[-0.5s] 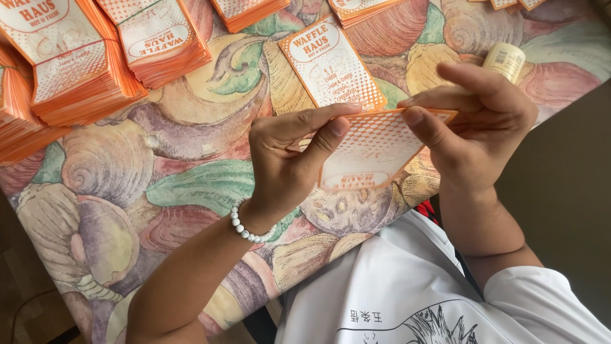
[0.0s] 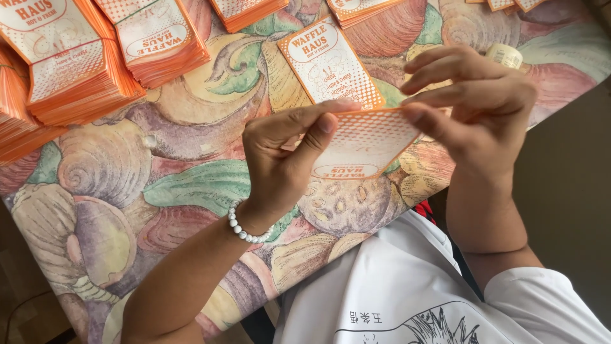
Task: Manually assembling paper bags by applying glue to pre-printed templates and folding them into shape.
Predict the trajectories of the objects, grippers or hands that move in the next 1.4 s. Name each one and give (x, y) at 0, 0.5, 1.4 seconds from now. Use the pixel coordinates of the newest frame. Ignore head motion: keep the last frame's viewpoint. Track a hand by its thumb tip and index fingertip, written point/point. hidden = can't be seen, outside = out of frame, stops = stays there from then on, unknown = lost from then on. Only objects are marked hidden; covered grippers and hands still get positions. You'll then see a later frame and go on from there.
orange and white Waffle Haus paper bag: (363, 143) (367, 122) (385, 128)
left hand: (332, 117)/(347, 103) (320, 103)/(311, 73) (330, 109)/(328, 104)
right hand: (402, 108)/(411, 109) (399, 143)/(416, 73) (435, 104)/(482, 52)

